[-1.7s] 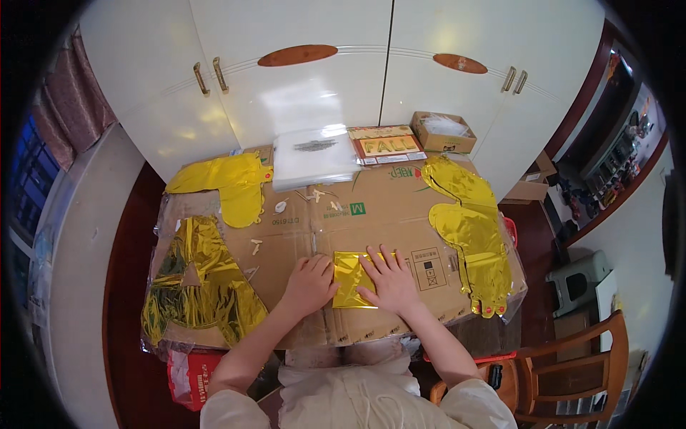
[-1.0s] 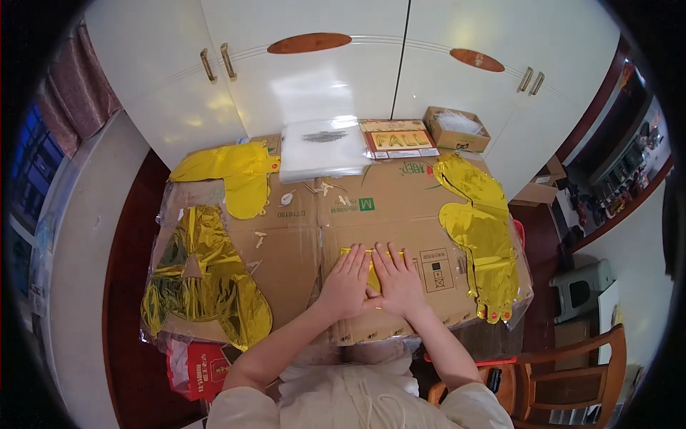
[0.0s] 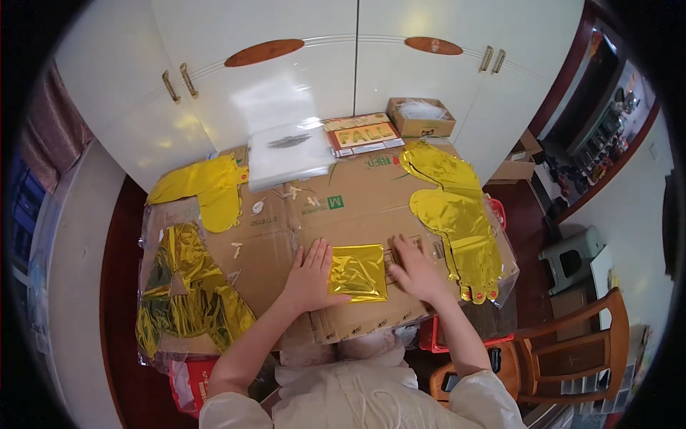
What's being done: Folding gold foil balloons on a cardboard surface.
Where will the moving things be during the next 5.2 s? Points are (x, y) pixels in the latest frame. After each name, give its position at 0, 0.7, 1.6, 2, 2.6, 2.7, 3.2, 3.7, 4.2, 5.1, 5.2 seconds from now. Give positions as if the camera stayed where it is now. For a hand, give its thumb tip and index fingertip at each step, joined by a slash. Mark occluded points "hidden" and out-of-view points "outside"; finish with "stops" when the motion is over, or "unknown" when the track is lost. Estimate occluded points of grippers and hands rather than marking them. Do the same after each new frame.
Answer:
folded gold foil balloon: (355, 272) (341, 276) (352, 273) (354, 273) (355, 270) (348, 275) (354, 273) (357, 273) (356, 274) (357, 267) (357, 267)
FALL card with grey back: (363, 134) (363, 134) (363, 134) (363, 134) (363, 134) (363, 134) (363, 134) (363, 135) (360, 129) (378, 248) (375, 254)
left hand: (346, 298)/(327, 246) (336, 295)/(318, 245) (364, 299)/(344, 252) (345, 303)/(326, 248) (347, 303)/(325, 251) (349, 304)/(327, 252) (350, 307)/(326, 256) (353, 307)/(325, 256) (352, 306)/(327, 255) (350, 297)/(326, 250) (350, 298)/(326, 251)
right hand: (389, 269)/(398, 239) (355, 283)/(363, 247) (360, 293)/(377, 248) (370, 303)/(382, 246) (366, 247)/(370, 214) (348, 272)/(349, 236) (360, 192)/(358, 172) (371, 158)/(372, 157) (382, 135)/(383, 132) (402, 276)/(402, 273) (395, 295)/(395, 297)

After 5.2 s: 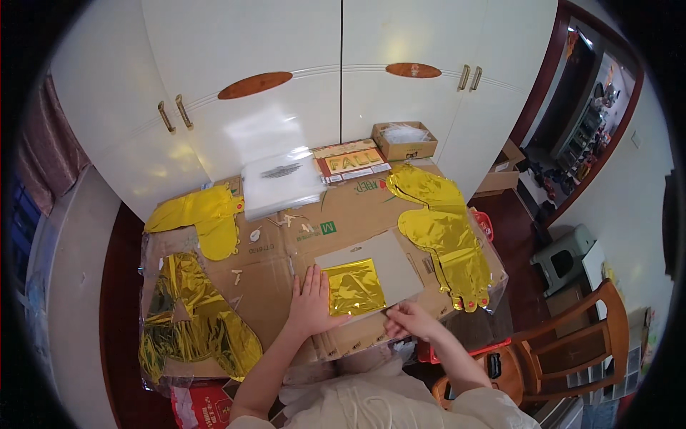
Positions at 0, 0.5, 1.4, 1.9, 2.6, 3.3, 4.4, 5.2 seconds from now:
FALL card with grey back: (369, 273) (360, 280) stops
small white adhesive piece: (255, 235) (255, 235) (255, 235) (255, 235) (284, 263) (351, 333) hidden hidden
left hand: (348, 316)/(322, 274) (363, 314)/(335, 271) (365, 318)/(339, 275) (316, 275)/(302, 254) (282, 266)/(281, 264) (347, 341)/(348, 333) (378, 339)/(364, 310) (355, 294)/(351, 269)
right hand: (390, 311)/(391, 313) (402, 293)/(402, 275) (364, 307)/(361, 269) unknown

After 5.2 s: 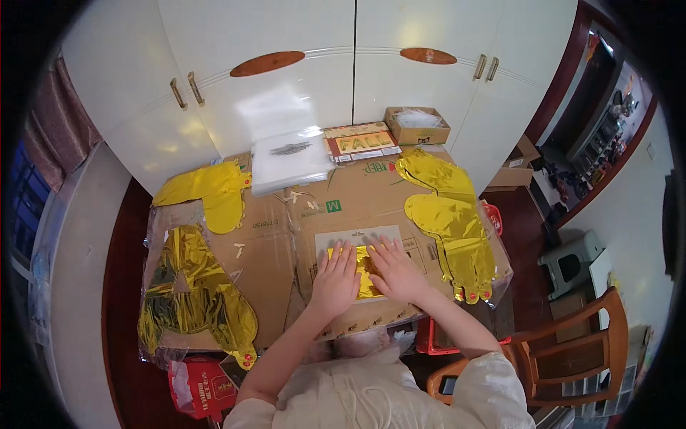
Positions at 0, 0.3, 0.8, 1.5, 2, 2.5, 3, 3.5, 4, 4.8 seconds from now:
folded gold foil balloon: (363, 271) (362, 271) (362, 273) (363, 274) (359, 275) (363, 274) (348, 312) (312, 304) (295, 306) (282, 315)
FALL card with grey back: (360, 265) (360, 265) (361, 267) (363, 267) (362, 268) (362, 268) (346, 305) (311, 294) (293, 295) (279, 307)
clear plastic bag: hidden hidden hidden hidden hidden hidden hidden (290, 160) (286, 159) (335, 228)
left hand: (356, 276)/(353, 250) (361, 281)/(351, 253) (368, 289)/(350, 255) (357, 290)/(349, 258) (326, 282)/(316, 251) (356, 351)/(355, 342) (350, 335)/(361, 334) (309, 333)/(318, 330) (292, 334)/(299, 330) (282, 340)/(290, 337)
right hand: (371, 278)/(371, 251) (366, 292)/(368, 253) (368, 296)/(370, 254) (369, 297)/(369, 253) (370, 300)/(368, 253) (386, 248)/(384, 228) (386, 289)/(380, 272) (333, 187)/(326, 167) (307, 181)/(312, 181) (347, 274)/(346, 261)

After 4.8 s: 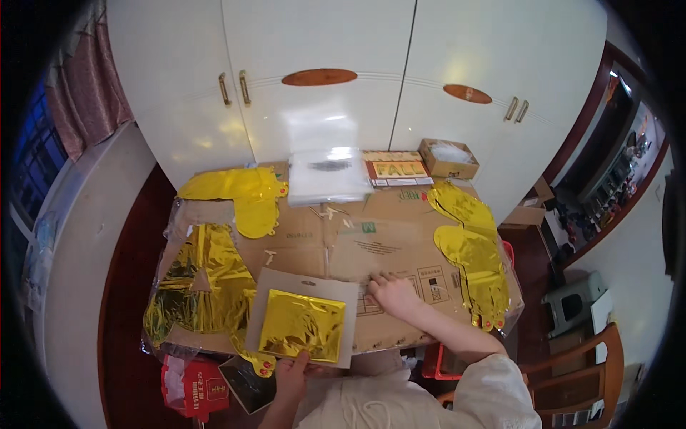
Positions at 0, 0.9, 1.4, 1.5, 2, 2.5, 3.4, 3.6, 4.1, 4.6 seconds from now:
folded gold foil balloon: (303, 326) (315, 323) (318, 334) (319, 335) (325, 339) (330, 347) (315, 345) (319, 350) (332, 351) (351, 350)
FALL card with grey back: (303, 317) (313, 315) (319, 323) (320, 324) (326, 326) (331, 334) (320, 335) (325, 340) (335, 343) (354, 344)
clear plastic bag: (371, 248) (375, 254) (372, 258) stops
left hand: (303, 351)/(310, 349) (317, 347)/(325, 347) (315, 360)/(324, 361) (316, 361)/(324, 361) (321, 365)/(325, 368) (322, 368)/(326, 370) (304, 368)/(312, 366) (302, 371)/(309, 369) (321, 374)/(329, 373) (339, 371)/(347, 374)
right hand: (373, 293)/(374, 281) (379, 290)/(378, 285) (361, 292)/(358, 289) (361, 294)/(358, 293) (363, 298)/(361, 301) (363, 302)/(367, 304) (373, 316)/(369, 315) (369, 311)/(369, 310) (384, 295)/(381, 283) (382, 294)/(382, 287)

